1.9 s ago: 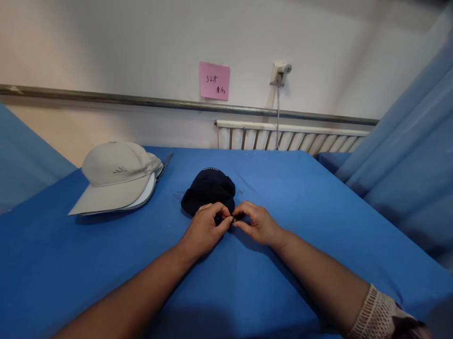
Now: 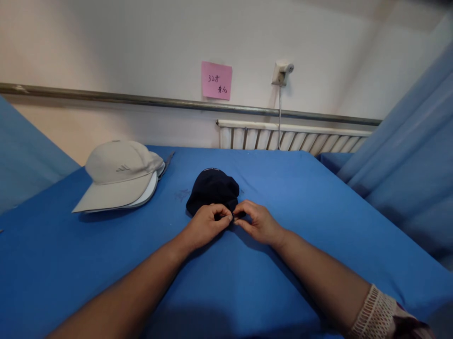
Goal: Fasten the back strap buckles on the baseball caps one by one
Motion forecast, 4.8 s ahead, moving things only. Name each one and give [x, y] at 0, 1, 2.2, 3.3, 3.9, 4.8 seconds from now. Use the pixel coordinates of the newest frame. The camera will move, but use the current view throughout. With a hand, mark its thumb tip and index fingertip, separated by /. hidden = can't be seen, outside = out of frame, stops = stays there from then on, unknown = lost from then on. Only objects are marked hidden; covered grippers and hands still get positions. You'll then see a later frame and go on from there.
left hand: [231, 217]/[233, 222] [229, 218]/[230, 222] [218, 206]/[223, 203] [231, 217]/[227, 221] [231, 216]/[231, 221] [228, 216]/[228, 219]

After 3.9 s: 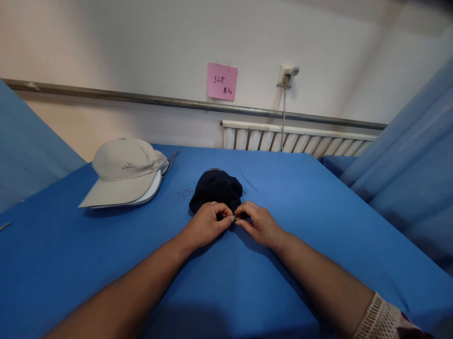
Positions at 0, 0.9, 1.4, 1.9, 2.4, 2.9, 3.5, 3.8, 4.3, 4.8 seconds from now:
dark navy baseball cap: [217, 193] [218, 192] [219, 190] [223, 188] [227, 189] [225, 192] [224, 193] [224, 195] [221, 191] [221, 188]
left hand: [234, 216]/[233, 220] [230, 215]/[230, 219] [237, 214]/[229, 212] [231, 205]/[222, 206] [240, 212]/[232, 212] [239, 212]/[238, 214] [235, 209]/[236, 214] [235, 209]/[234, 214] [233, 208]/[228, 211] [230, 206]/[232, 205]
right hand: [238, 221]/[236, 218] [237, 221]/[236, 218] [234, 224]/[229, 210] [253, 193]/[251, 203] [244, 206]/[249, 201] [245, 209]/[246, 204] [242, 213]/[241, 208] [242, 208]/[241, 209] [240, 212]/[240, 210] [244, 196]/[244, 196]

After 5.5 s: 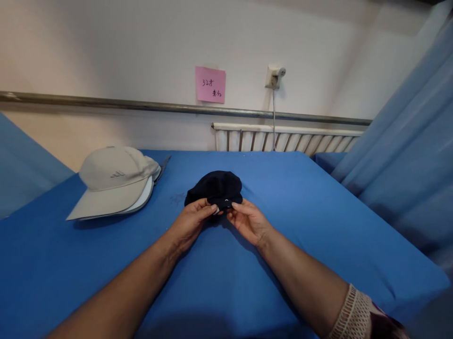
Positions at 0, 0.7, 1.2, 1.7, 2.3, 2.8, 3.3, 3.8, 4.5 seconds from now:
left hand: [219, 207]/[220, 208] [222, 211]/[217, 210] [221, 208]/[213, 211] [227, 216]/[224, 210] [224, 211]/[219, 216] [224, 213]/[216, 223] [224, 211]/[215, 220] [223, 209]/[219, 212] [223, 212]/[229, 206]
right hand: [232, 205]/[233, 200] [229, 208]/[231, 207] [230, 207]/[235, 210] [229, 208]/[237, 213] [230, 207]/[236, 210] [228, 210]/[237, 213] [225, 213]/[231, 215] [229, 208]/[236, 213] [235, 205]/[241, 204]

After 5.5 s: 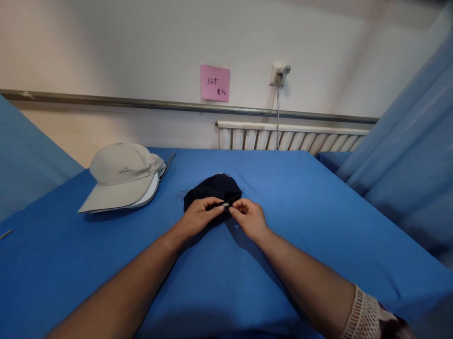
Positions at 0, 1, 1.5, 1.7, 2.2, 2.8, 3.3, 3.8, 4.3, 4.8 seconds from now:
left hand: [226, 208]/[228, 208] [220, 207]/[219, 207] [225, 211]/[223, 211] [225, 209]/[226, 209] [224, 210]/[224, 208] [217, 210]/[218, 211] [217, 210]/[221, 209] [221, 213]/[228, 211] [221, 211]/[233, 206] [220, 209]/[221, 207]
right hand: [230, 208]/[232, 212] [231, 205]/[228, 204] [235, 207]/[234, 206] [237, 207]/[234, 206] [236, 208]/[230, 200] [233, 209]/[230, 202] [236, 209]/[231, 199] [239, 210]/[233, 204] [241, 208]/[232, 204] [229, 216]/[225, 208]

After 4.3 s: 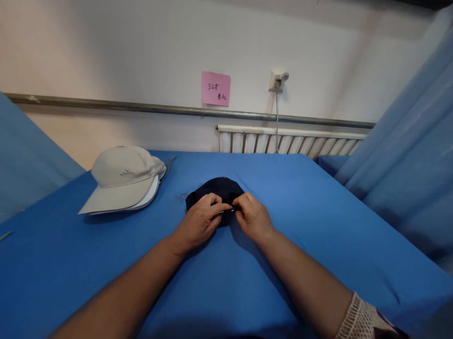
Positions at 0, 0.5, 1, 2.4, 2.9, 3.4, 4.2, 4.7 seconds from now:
left hand: [220, 214]/[232, 209] [219, 212]/[221, 210] [213, 216]/[219, 214] [219, 210]/[218, 212] [220, 211]/[217, 214] [221, 211]/[217, 218] [227, 212]/[223, 222] [220, 216]/[218, 217]
right hand: [240, 211]/[232, 207] [229, 219]/[224, 211] [231, 219]/[229, 215] [231, 211]/[228, 205] [230, 213]/[225, 212] [230, 210]/[229, 214] [233, 212]/[234, 213] [233, 217]/[228, 206]

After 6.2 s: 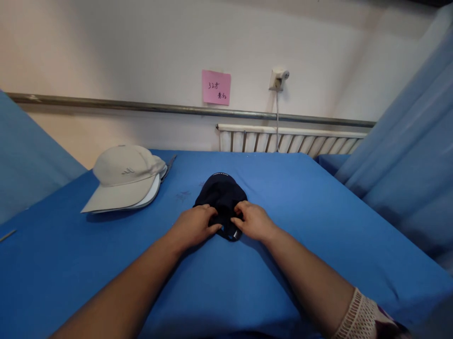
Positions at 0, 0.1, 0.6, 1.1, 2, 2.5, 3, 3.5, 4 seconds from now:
dark navy baseball cap: [221, 202] [220, 201] [221, 202] [224, 204] [229, 213] [227, 213] [226, 205] [227, 213] [227, 212]
left hand: [219, 226]/[217, 219] [218, 227]/[216, 223] [209, 217]/[209, 218] [218, 199]/[221, 192] [231, 227]/[222, 228] [225, 227]/[225, 231] [209, 215]/[208, 216] [224, 220]/[218, 217] [214, 207]/[215, 215]
right hand: [234, 219]/[235, 214] [233, 220]/[235, 217] [238, 218]/[238, 215] [243, 211]/[243, 214] [243, 199]/[248, 206] [243, 198]/[249, 206] [247, 195]/[252, 203] [240, 199]/[245, 207] [243, 199]/[248, 208]

